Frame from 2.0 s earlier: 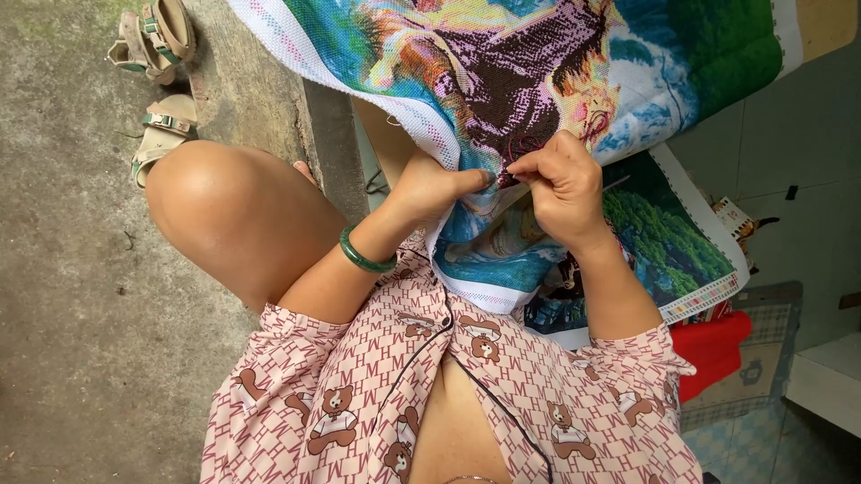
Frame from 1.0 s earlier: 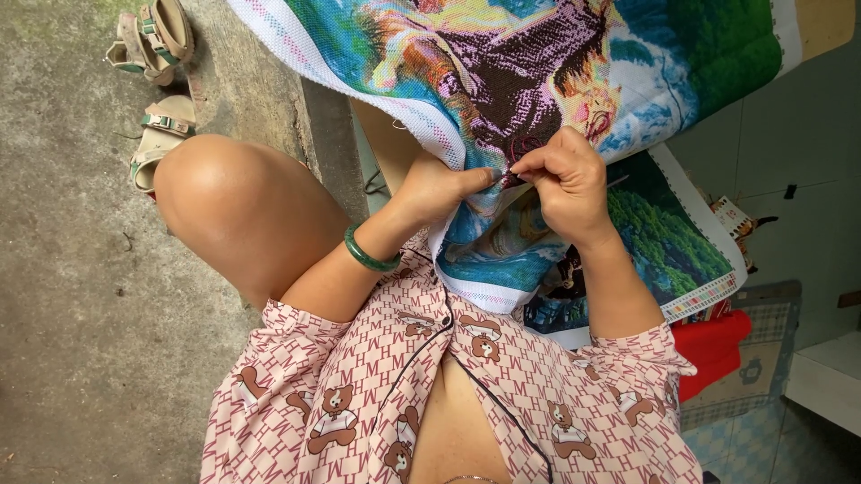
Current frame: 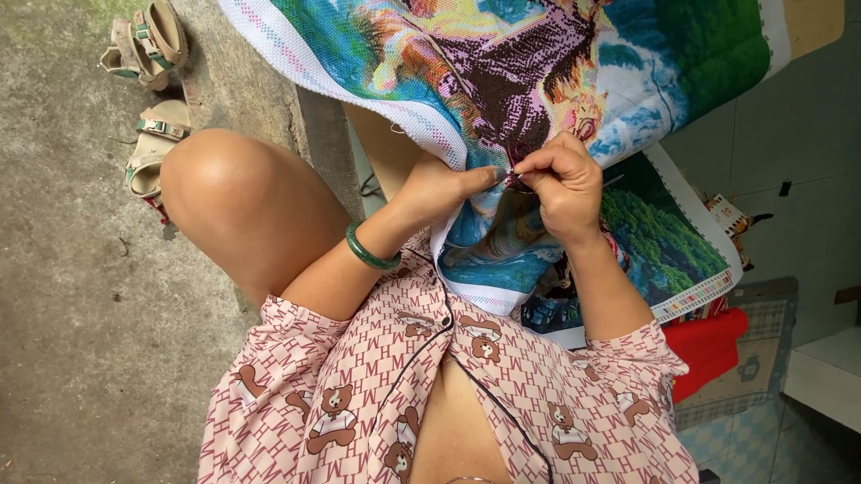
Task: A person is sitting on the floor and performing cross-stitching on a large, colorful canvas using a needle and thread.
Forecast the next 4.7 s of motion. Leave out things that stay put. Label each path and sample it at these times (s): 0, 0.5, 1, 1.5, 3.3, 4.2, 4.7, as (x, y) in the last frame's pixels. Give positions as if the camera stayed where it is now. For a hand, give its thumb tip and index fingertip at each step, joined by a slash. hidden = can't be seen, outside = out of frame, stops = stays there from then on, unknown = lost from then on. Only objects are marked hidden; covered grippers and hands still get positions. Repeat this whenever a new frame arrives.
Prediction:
needle with pink thread: (510, 173) (513, 176) (516, 176) (517, 177) hidden (489, 192) (489, 191)
left hand: (507, 176)/(486, 150) (516, 176)/(492, 154) (515, 176)/(495, 158) (519, 178)/(499, 157) (486, 167)/(467, 150) (490, 184)/(463, 173) (492, 186)/(463, 173)

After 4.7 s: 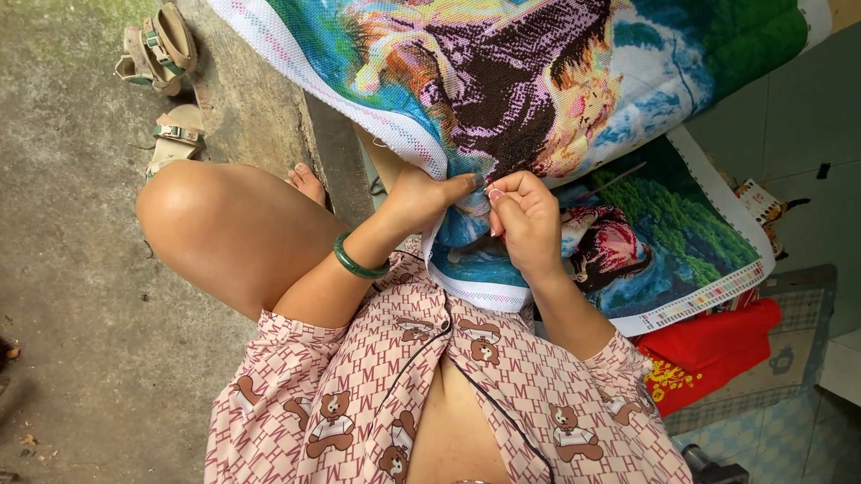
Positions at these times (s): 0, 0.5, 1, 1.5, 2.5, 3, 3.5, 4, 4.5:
needle with pink thread: (487, 188) (489, 184) (492, 182) (498, 185) (490, 183) (548, 196) (602, 207) (497, 170) (495, 172)
left hand: (489, 183)/(462, 169) (497, 175)/(468, 160) (494, 176)/(474, 159) (498, 181)/(480, 171) (499, 185)/(470, 171) (491, 174)/(468, 161) stops
right hand: (493, 192)/(487, 191) (496, 189)/(491, 188) (491, 188)/(491, 187) (494, 187)/(496, 191) (490, 171)/(499, 183) unknown

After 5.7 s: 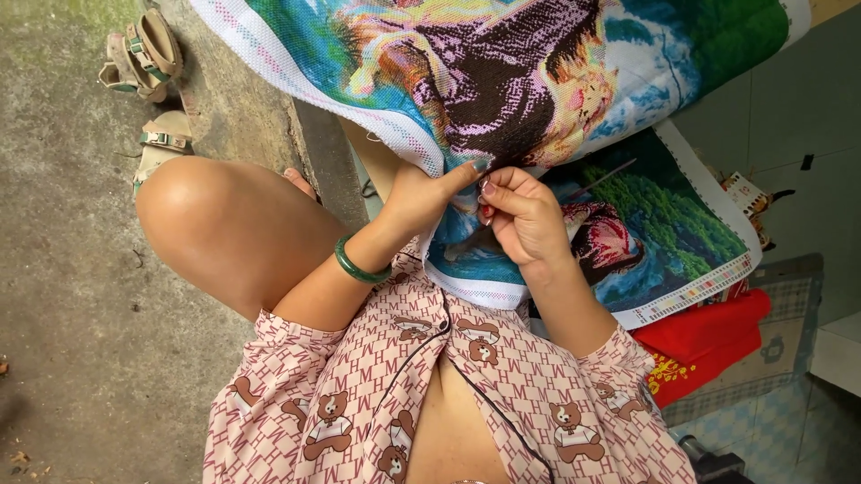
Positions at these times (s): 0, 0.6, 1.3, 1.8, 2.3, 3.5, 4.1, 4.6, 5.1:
needle with pink thread: (483, 180) (487, 183) (496, 185) (496, 182) (498, 180) (506, 175) (502, 185) stops
left hand: (490, 171)/(464, 160) (492, 177)/(471, 171) (501, 182)/(478, 175) (500, 182)/(477, 174) (501, 183)/(478, 175) (501, 176)/(485, 181) (504, 174)/(482, 173) (517, 184)/(489, 173) (509, 181)/(485, 169)
right hand: (486, 187)/(489, 183) (481, 183)/(490, 190) (488, 183)/(496, 189) (488, 180)/(495, 187) (491, 178)/(496, 186) (501, 176)/(502, 184) (500, 193)/(505, 190) (514, 188)/(508, 185) (506, 186)/(509, 186)

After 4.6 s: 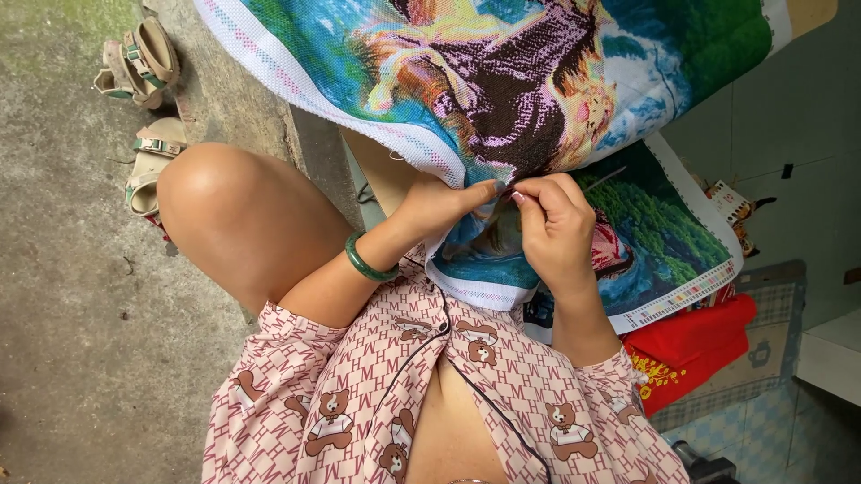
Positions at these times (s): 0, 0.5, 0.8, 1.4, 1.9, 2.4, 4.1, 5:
needle with pink thread: (511, 190) (508, 190) (509, 190) (511, 190) (511, 189) (511, 188) hidden (485, 231)
left hand: (521, 187)/(492, 177) (513, 184)/(489, 173) (514, 183)/(490, 173) (519, 186)/(492, 175) (503, 197)/(479, 182) (514, 188)/(490, 172) (483, 168)/(475, 155) (473, 175)/(462, 163)

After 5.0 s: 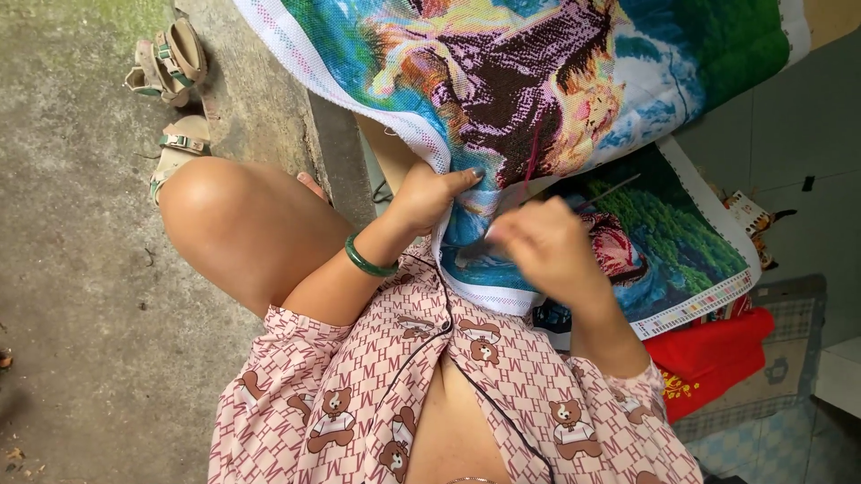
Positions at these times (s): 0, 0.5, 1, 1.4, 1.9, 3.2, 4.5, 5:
needle with pink thread: (495, 231) (571, 215) (499, 191) stops
left hand: (485, 175)/(474, 163) (491, 179)/(473, 167) (501, 188)/(468, 183) (502, 183)/(464, 176) (506, 182)/(467, 169) (506, 184)/(483, 172) (497, 188)/(470, 179) (482, 184)/(459, 184)
right hand: (498, 232)/(497, 234) (599, 208)/(595, 196) (508, 193)/(505, 195) (503, 196)/(501, 195) (503, 193)/(500, 192) (505, 188)/(503, 201) (507, 175)/(509, 165) unknown

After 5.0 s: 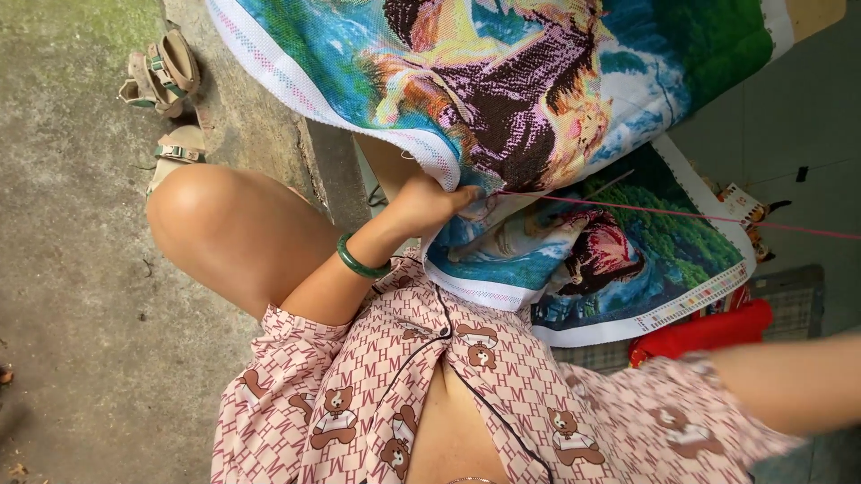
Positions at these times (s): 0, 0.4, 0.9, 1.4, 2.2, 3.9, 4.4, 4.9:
left hand: (473, 197)/(452, 197) (473, 199)/(453, 174) (487, 187)/(456, 171) (486, 196)/(454, 180) (484, 199)/(456, 186) (500, 190)/(469, 191) (500, 171)/(463, 159) (490, 167)/(456, 161)

